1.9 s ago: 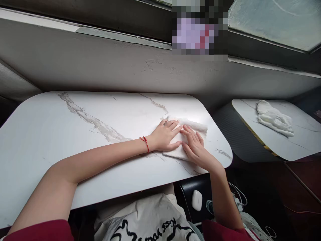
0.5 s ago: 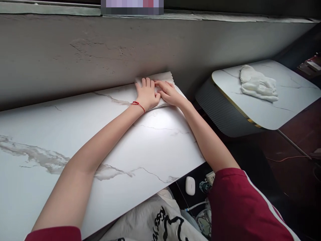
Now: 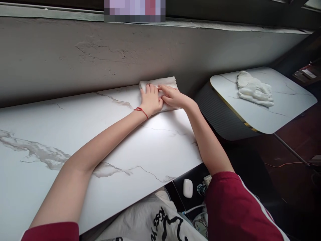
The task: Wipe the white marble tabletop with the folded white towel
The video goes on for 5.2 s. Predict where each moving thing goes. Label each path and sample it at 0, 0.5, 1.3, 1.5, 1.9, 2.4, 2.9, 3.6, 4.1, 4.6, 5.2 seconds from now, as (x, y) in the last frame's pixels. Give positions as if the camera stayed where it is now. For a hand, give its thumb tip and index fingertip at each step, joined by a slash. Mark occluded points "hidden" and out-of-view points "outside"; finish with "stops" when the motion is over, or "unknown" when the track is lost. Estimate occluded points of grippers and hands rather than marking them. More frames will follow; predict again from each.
folded white towel: (160, 94) (171, 111) (186, 144) (185, 143) (163, 125) (142, 102) (137, 98) (137, 106) (139, 145) (134, 160) (98, 113)
left hand: (160, 98)/(156, 88) (169, 115)/(166, 101) (185, 151)/(185, 135) (184, 150)/(181, 132) (163, 129)/(158, 115) (142, 106)/(138, 94) (136, 102)/(131, 87) (136, 112)/(131, 97) (138, 158)/(135, 131) (136, 174)/(131, 143) (99, 123)/(88, 106)
right hand: (164, 97)/(155, 93) (173, 113)/(165, 106) (189, 154)/(183, 136) (188, 151)/(181, 135) (165, 128)/(157, 117) (144, 105)/(138, 96) (137, 101)/(130, 90) (138, 111)/(130, 98) (141, 153)/(128, 135) (138, 170)/(121, 152) (100, 120)/(89, 108)

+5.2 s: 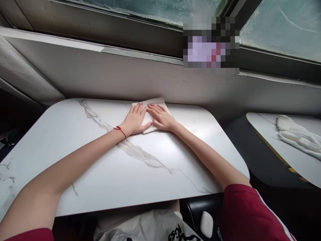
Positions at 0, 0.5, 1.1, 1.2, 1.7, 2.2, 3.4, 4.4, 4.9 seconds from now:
folded white towel: (151, 115) (147, 112) (147, 143) (146, 155) (121, 178) (110, 132) (86, 111) (34, 183) (64, 163)
left hand: (151, 122)/(146, 108) (148, 120)/(143, 106) (142, 153)/(139, 132) (138, 168)/(137, 143) (110, 185)/(108, 162) (103, 133)/(100, 123) (75, 111)/(75, 105) (15, 205)/(13, 180) (44, 172)/(50, 151)
right hand: (152, 121)/(146, 110) (150, 116)/(142, 108) (142, 153)/(140, 134) (138, 168)/(138, 145) (116, 196)/(107, 172) (105, 141)/(100, 128) (79, 115)/(76, 107) (18, 214)/(13, 186) (44, 184)/(43, 158)

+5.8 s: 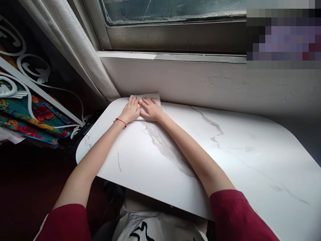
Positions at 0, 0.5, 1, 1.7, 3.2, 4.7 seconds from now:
folded white towel: (144, 107) (145, 111) (136, 144) (142, 147) (175, 120) (227, 160)
left hand: (139, 107)/(139, 100) (138, 111)/(139, 103) (125, 144)/(129, 130) (133, 148)/(136, 133) (173, 122)/(173, 107) (229, 164)/(230, 141)
right hand: (139, 111)/(139, 102) (139, 115)/(139, 105) (126, 152)/(128, 134) (134, 159)/(133, 139) (172, 128)/(169, 115) (222, 170)/(221, 146)

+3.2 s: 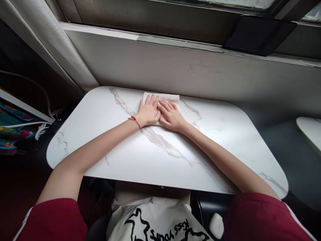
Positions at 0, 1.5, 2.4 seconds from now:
folded white towel: (160, 109) (206, 140) (197, 107)
left hand: (159, 111)/(158, 96) (207, 143)/(207, 124) (199, 105)/(196, 95)
right hand: (158, 117)/(155, 104) (202, 148)/(201, 128) (214, 86)/(210, 78)

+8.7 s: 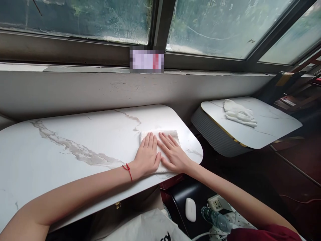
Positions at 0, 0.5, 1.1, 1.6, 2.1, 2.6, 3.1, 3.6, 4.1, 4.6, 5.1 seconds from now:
folded white towel: (160, 151) (155, 117) (155, 111) (155, 111) (162, 112) (171, 117) (185, 144) (167, 135) (150, 116) (149, 115) (148, 113)
left hand: (159, 152)/(155, 137) (154, 114)/(152, 108) (154, 108)/(153, 106) (155, 108)/(153, 106) (162, 110)/(159, 106) (170, 116)/(167, 109) (185, 147)/(182, 134) (167, 135)/(164, 124) (150, 115)/(148, 108) (147, 113)/(146, 107) (148, 113)/(146, 107)
right hand: (160, 156)/(154, 138) (154, 117)/(151, 110) (156, 110)/(151, 106) (156, 110)/(152, 106) (164, 111)/(159, 106) (172, 117)/(167, 111) (186, 147)/(181, 134) (169, 135)/(163, 127) (152, 116)/(148, 110) (150, 114)/(145, 109) (150, 113)/(145, 108)

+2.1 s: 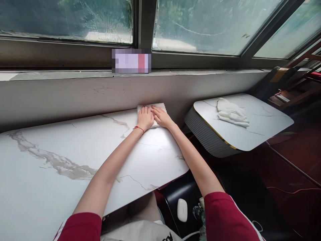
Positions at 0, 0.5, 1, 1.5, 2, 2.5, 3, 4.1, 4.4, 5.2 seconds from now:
folded white towel: (152, 116) (161, 121) (173, 152) (156, 142) (140, 121) (138, 120) (137, 118) (142, 168) (140, 161) (111, 127)
left hand: (151, 114)/(149, 109) (160, 121)/(157, 113) (173, 154)/(171, 140) (156, 142)/(153, 130) (139, 120)/(137, 113) (136, 118)/(135, 112) (137, 118)/(135, 111) (141, 170)/(141, 152) (137, 162)/(138, 146) (107, 127)/(106, 118)
right hand: (154, 115)/(149, 110) (162, 121)/(157, 115) (175, 154)/(169, 142) (158, 142)/(152, 133) (141, 121)/(138, 114) (139, 119)/(134, 113) (139, 118)/(134, 112) (142, 171)/(137, 154) (138, 163)/(133, 147) (110, 127)/(107, 120)

